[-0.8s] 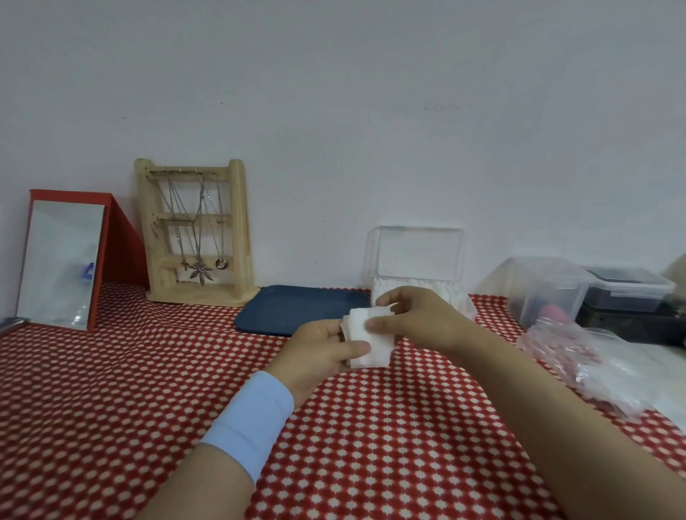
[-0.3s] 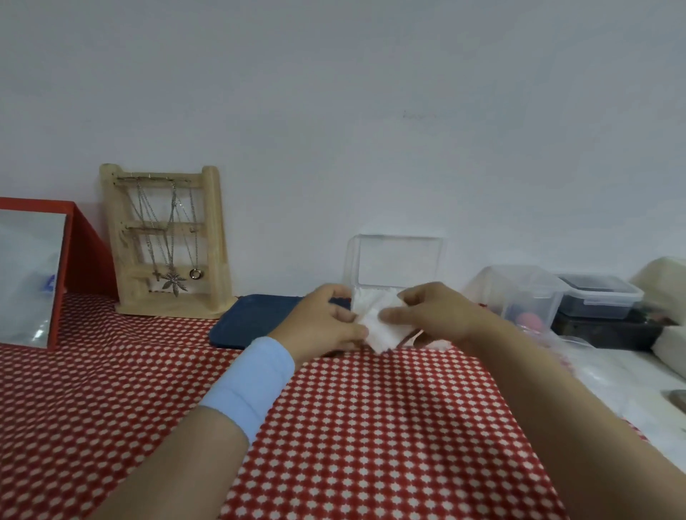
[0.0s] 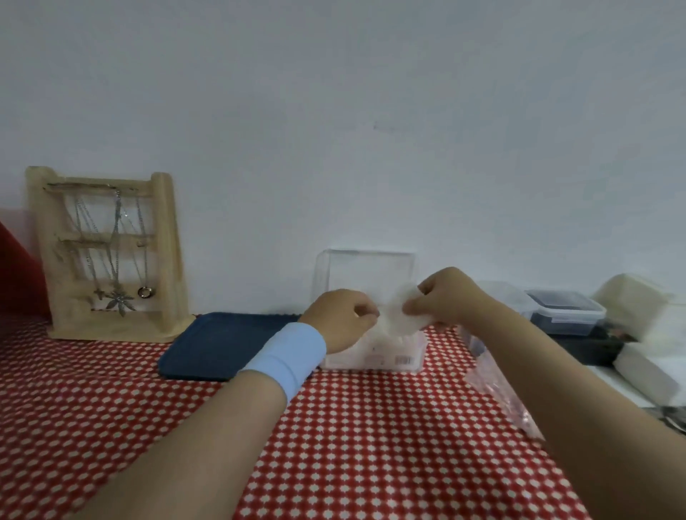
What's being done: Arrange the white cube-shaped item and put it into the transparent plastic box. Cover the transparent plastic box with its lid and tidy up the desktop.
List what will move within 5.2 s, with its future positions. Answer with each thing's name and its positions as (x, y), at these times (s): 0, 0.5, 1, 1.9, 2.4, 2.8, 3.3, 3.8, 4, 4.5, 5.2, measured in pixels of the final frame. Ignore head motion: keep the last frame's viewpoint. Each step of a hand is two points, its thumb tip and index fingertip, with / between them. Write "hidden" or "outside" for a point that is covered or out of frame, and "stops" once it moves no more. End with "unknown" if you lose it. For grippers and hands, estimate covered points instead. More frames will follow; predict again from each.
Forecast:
stack of white cotton pads: (400, 314) (391, 319) (381, 321) hidden hidden hidden hidden hidden hidden hidden hidden
transparent plastic box lid: (369, 277) (369, 277) (369, 277) (370, 276) (378, 308) (369, 313) (368, 311) (354, 312) stops
clear plastic bag with white pads: (504, 391) (504, 391) (504, 391) (504, 391) (504, 391) (504, 391) (504, 391) (504, 391) (557, 422) (453, 371) (339, 345)
left hand: (374, 312)/(379, 312) (382, 326)/(387, 330) (373, 321)/(380, 306) (329, 274)/(324, 261) (361, 321)/(360, 292) (351, 336)/(358, 307) (351, 333)/(356, 307) (458, 342)/(457, 340) (482, 358)/(471, 381) (393, 354)/(406, 313) (316, 295)/(324, 309)
right hand: (405, 311)/(414, 312) (406, 334)/(416, 311) (406, 334)/(402, 340) (416, 281)/(428, 261) (412, 327)/(399, 305) (392, 340)/(377, 313) (392, 337)/(373, 310) (497, 340)/(483, 347) (503, 393)/(498, 375) (450, 331)/(445, 297) (351, 274)/(353, 286)

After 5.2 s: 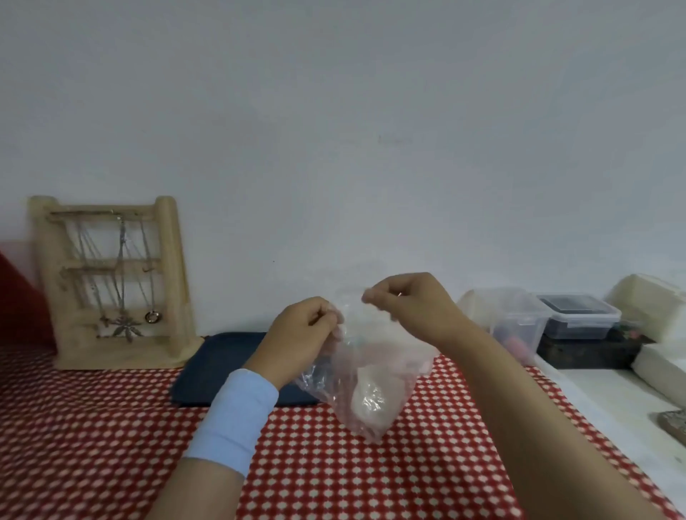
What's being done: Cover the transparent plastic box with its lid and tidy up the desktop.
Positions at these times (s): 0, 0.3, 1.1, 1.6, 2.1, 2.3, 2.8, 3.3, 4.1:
clear plastic bag with white pads: (368, 370) (355, 360) (323, 308) (332, 313) (327, 325) (325, 316) (310, 322) (226, 348) (226, 363)
left hand: (331, 312)/(341, 327) (339, 309)/(343, 330) (263, 288)/(284, 297) (287, 301)/(289, 282) (296, 306)/(293, 286) (286, 301)/(284, 290) (290, 348)/(291, 303) (224, 328)/(240, 296) (240, 363)/(242, 338)
right hand: (367, 290)/(369, 302) (368, 275)/(371, 298) (354, 298)/(352, 309) (373, 295)/(374, 256) (357, 307)/(361, 291) (360, 302)/(374, 273) (356, 306)/(349, 290) (278, 348)/(281, 314) (271, 366)/(276, 342)

